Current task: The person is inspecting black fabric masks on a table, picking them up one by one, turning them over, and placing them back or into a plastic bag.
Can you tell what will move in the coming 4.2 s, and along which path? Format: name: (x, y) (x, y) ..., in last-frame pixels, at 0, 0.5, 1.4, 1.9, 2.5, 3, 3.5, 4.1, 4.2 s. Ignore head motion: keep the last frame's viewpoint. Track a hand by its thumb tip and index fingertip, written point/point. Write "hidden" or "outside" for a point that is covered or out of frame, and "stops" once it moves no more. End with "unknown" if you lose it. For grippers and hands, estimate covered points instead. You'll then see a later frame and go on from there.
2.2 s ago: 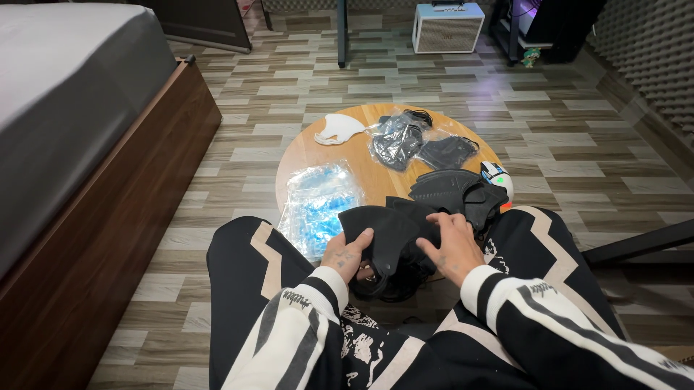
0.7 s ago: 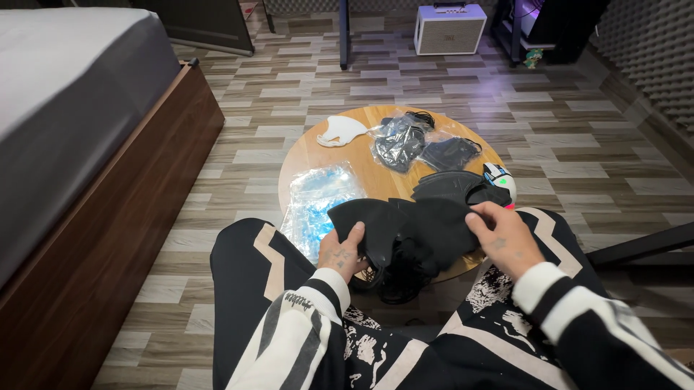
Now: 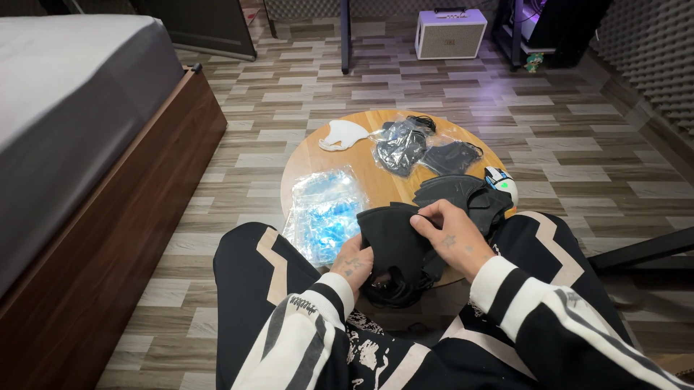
stack of black masks: (390, 245) (399, 250) (406, 249) (386, 241) (387, 241) (385, 239) (379, 231) (401, 249) (404, 250)
black fabric mask: hidden hidden hidden (427, 228) (427, 228) (433, 234) (430, 264) (406, 247) (407, 248)
left hand: (402, 241)/(402, 239) (397, 223)/(395, 234) (409, 236)/(405, 239) (381, 236)/(372, 240) (381, 238)/(373, 241) (380, 235)/(372, 239) (379, 227)/(372, 234) (409, 241)/(404, 256) (394, 214)/(394, 241)
right hand: (414, 222)/(421, 220) (412, 219)/(413, 215) (416, 214)/(407, 221) (432, 247)/(440, 229) (435, 255)/(452, 226) (452, 226)/(455, 223) (452, 244)/(445, 236) (428, 235)/(433, 235) (427, 233)/(432, 232)

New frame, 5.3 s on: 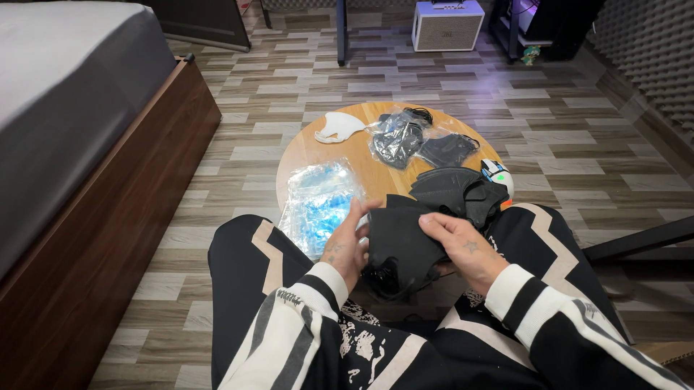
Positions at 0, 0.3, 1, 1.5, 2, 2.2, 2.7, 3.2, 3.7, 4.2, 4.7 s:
stack of black masks: (401, 243) (404, 240) (377, 229) (376, 227) (370, 226) (376, 219) (397, 241) (403, 244) (403, 244) (402, 243) (381, 234)
black fabric mask: hidden hidden (425, 225) (431, 228) (444, 247) (404, 257) (400, 239) hidden hidden hidden hidden
left hand: (362, 201)/(379, 207) (404, 228)/(396, 230) (370, 220)/(359, 223) (372, 219)/(358, 222) (367, 216)/(358, 220) (383, 218)/(375, 225) (391, 223)/(393, 233) (401, 215)/(395, 219) (375, 204)/(382, 202) (408, 236)/(398, 236) (383, 230)/(374, 235)
right hand: (421, 219)/(408, 224) (419, 210)/(409, 213) (434, 248)/(447, 222) (449, 222)/(448, 212) (467, 234)/(456, 226) (428, 239)/(416, 231) (415, 220)/(420, 219) (413, 210)/(408, 214) (416, 210)/(404, 219) (415, 207)/(410, 223) (433, 250)/(445, 227)

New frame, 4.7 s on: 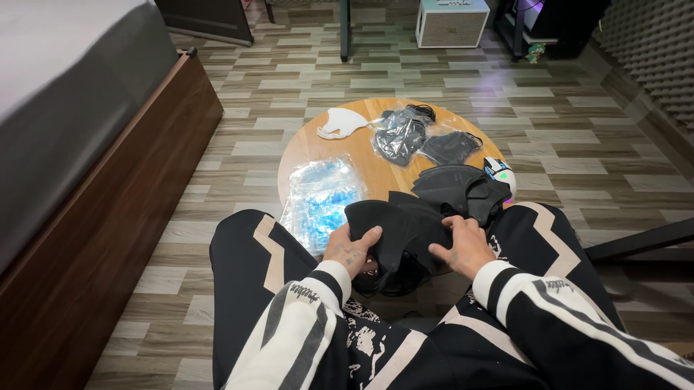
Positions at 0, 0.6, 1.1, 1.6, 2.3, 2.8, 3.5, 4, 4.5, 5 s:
stack of black masks: (383, 230) (385, 231) (385, 228) (368, 214) (404, 236) (409, 238) (415, 239) (430, 223) (433, 225) (437, 223)
black fabric mask: (427, 220) (427, 220) (437, 221) (444, 233) (407, 233) hidden hidden hidden hidden hidden
clear plastic bag: (322, 202) (322, 202) (322, 202) (322, 202) (322, 202) (322, 202) (322, 202) (322, 202) (331, 198) (349, 189)
left hand: (384, 226)/(375, 231) (386, 227)/(377, 231) (388, 225)/(378, 228) (369, 210)/(360, 215) (399, 223)/(401, 225) (405, 205)/(401, 216) (404, 225)/(394, 210) (342, 214)/(328, 213) (325, 230)/(309, 218) (347, 188)/(342, 170)
right hand: (434, 247)/(447, 224) (447, 231)/(452, 222) (456, 219)/(458, 216) (472, 220)/(467, 216) (423, 214)/(431, 220) (418, 208)/(412, 214) (421, 213)/(421, 213) (428, 221)/(435, 214) (439, 223)/(443, 220) (444, 221)/(441, 216)

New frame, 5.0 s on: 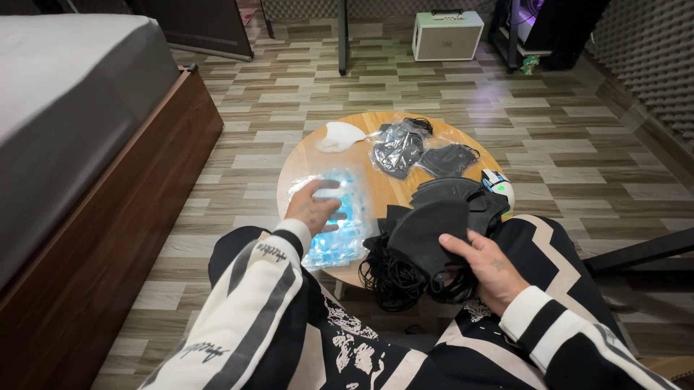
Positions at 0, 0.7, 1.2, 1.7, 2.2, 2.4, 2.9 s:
stack of black masks: (430, 238) (451, 180) (457, 182) (433, 215) (411, 247) (419, 236) (419, 238)
clear plastic bag: (331, 217) (376, 222) (385, 226) (408, 232) (410, 250) (422, 242) (435, 244)
left hand: (341, 204)/(336, 186) (388, 212)/(377, 203) (396, 215)/(390, 204) (416, 226)/(411, 205) (428, 221)/(422, 185) (401, 175)/(375, 159) (416, 237)/(402, 232)
right hand: (437, 237)/(435, 231) (456, 180)/(460, 174) (460, 180)/(463, 178) (434, 220)/(430, 214) (423, 240)/(428, 245) (435, 236)/(439, 243) (411, 232)/(408, 236)

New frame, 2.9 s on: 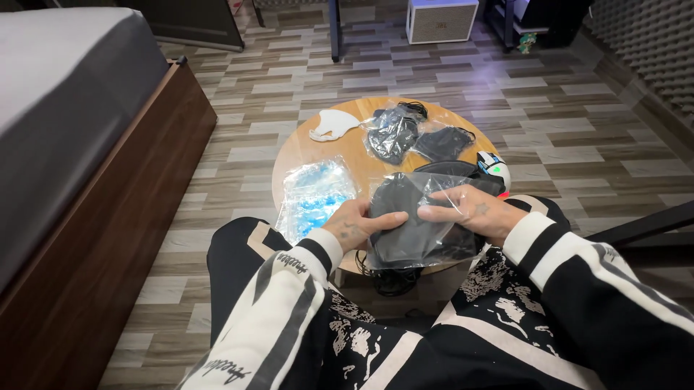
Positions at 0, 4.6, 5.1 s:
left hand: (411, 220)/(397, 216) (371, 225)/(375, 226) (370, 226)/(373, 226)

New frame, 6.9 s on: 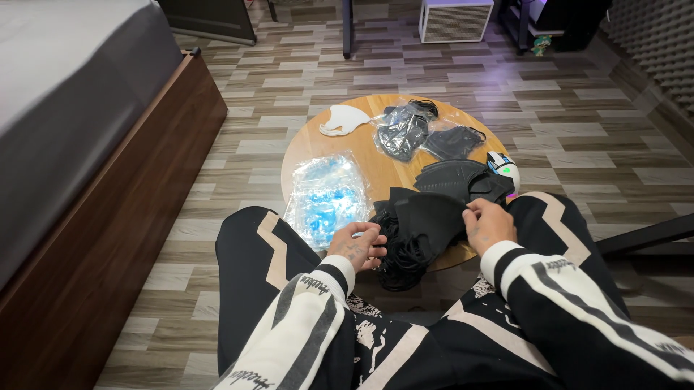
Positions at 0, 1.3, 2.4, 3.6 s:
black fabric mask: (436, 222) (385, 234) (371, 218) (394, 232)
black fabric mask: hidden (428, 221) (407, 241) (408, 241)
left hand: (376, 233)/(378, 230) (387, 238)/(367, 230) (383, 222)/(372, 222) (398, 226)/(395, 230)
right hand: (467, 213)/(466, 211) (435, 242)/(454, 218) (437, 228)/(431, 220) (424, 226)/(417, 231)

